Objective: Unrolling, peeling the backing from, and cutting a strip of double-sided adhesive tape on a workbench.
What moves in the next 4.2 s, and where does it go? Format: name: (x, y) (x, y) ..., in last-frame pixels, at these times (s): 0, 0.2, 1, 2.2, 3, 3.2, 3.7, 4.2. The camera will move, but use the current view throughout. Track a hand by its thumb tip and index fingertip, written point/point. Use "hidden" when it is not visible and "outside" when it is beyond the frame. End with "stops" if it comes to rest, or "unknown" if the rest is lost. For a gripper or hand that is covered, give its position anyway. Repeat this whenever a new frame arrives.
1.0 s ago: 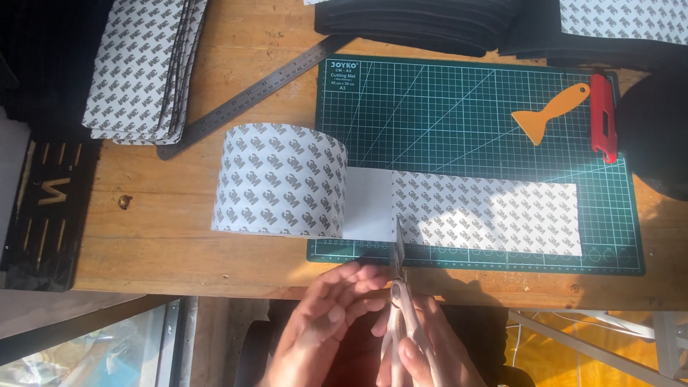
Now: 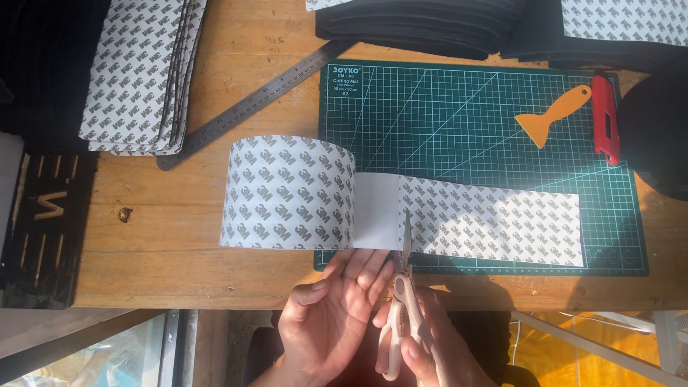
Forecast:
right hand: (406, 342)/(382, 299) (404, 336)/(383, 290) (405, 331)/(386, 282) (407, 328)/(383, 284) (410, 326)/(384, 282) stops

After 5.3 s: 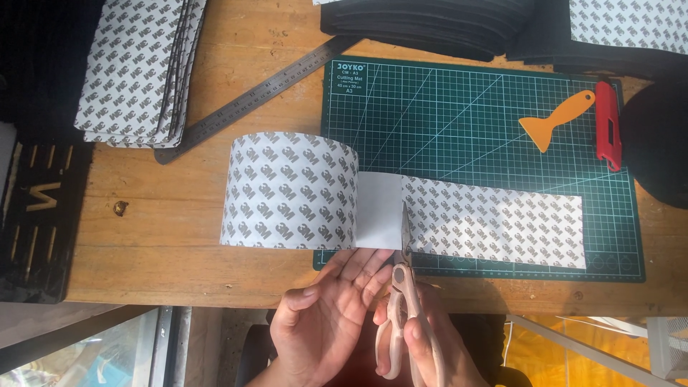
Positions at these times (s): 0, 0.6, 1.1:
right hand: (415, 324)/(383, 297) (411, 320)/(381, 316) (410, 318)/(381, 315)

